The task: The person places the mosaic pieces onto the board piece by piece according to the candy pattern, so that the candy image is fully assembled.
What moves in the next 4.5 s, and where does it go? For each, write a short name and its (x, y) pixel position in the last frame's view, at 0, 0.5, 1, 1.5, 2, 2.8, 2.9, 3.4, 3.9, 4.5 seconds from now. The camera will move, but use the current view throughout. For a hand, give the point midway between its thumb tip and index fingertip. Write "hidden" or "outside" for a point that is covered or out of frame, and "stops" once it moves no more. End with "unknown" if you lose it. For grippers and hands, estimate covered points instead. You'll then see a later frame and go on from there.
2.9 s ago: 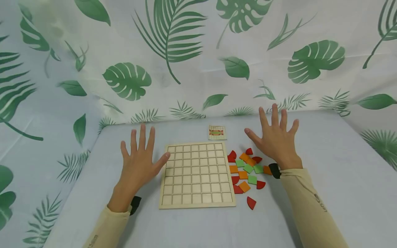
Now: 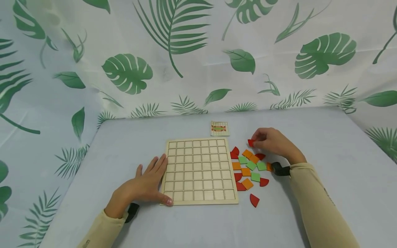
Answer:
red quarter-circle tile: (251, 143) (240, 136) (221, 137) (196, 130) (177, 138) (172, 157) (172, 157) (170, 158) stops
right hand: (258, 143) (248, 136) (230, 136) (204, 131) (185, 137) (182, 155) (182, 155) (182, 157) (180, 158) (194, 150)

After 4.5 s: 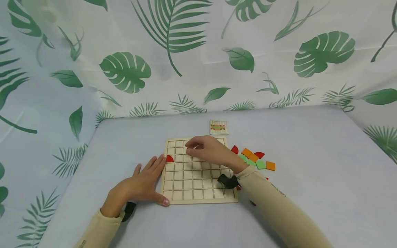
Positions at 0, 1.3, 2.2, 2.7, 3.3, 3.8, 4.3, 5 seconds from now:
orange square tile: (247, 152) (247, 152) (245, 150) (245, 146) (245, 145) (243, 143) (222, 141) (192, 145)
right hand: (193, 149) (249, 150) (250, 150) (250, 146) (249, 146) (248, 140) (230, 140) (201, 144)

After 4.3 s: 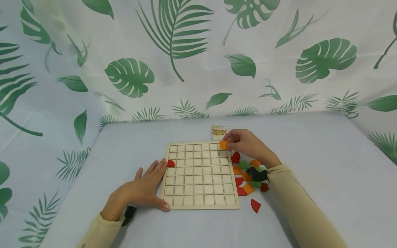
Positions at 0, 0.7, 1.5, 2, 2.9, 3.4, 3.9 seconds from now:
orange square tile: (223, 145) (193, 150) (174, 165) (172, 170) stops
right hand: (232, 144) (202, 148) (183, 164) (181, 168) (181, 168) (182, 168) (204, 154)

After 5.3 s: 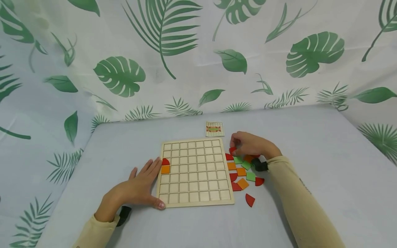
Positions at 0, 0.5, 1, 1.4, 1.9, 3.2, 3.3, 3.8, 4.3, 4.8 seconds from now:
red quarter-circle tile: (233, 150) (230, 144) (210, 149) (191, 158) (173, 173) (164, 179) stops
right hand: (238, 151) (237, 143) (218, 147) (200, 157) (183, 170) (176, 173) (176, 173) (177, 177) (206, 152) (232, 152)

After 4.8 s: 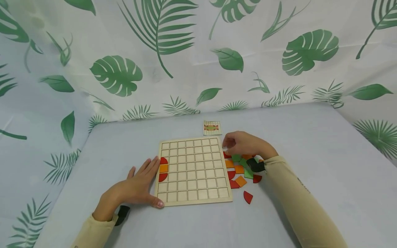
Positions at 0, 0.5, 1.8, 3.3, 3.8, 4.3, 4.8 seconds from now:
red quarter-circle tile: (226, 155) (226, 155) (226, 151) (201, 150) (181, 151) (173, 156) (173, 160)
right hand: (230, 150) (232, 153) (232, 152) (207, 147) (188, 149) (181, 153) (180, 156)

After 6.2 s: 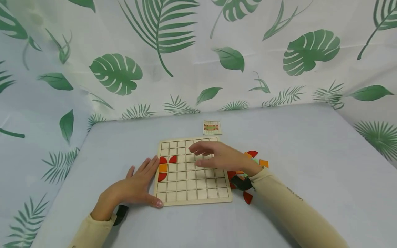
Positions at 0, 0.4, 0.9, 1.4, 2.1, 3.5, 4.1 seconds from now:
light green square tile: (236, 158) (236, 158) (235, 157) (234, 153) (226, 149) (184, 164) (173, 166)
right hand: (199, 157) (230, 150) (240, 158) (239, 155) (234, 147) (193, 161) (182, 163)

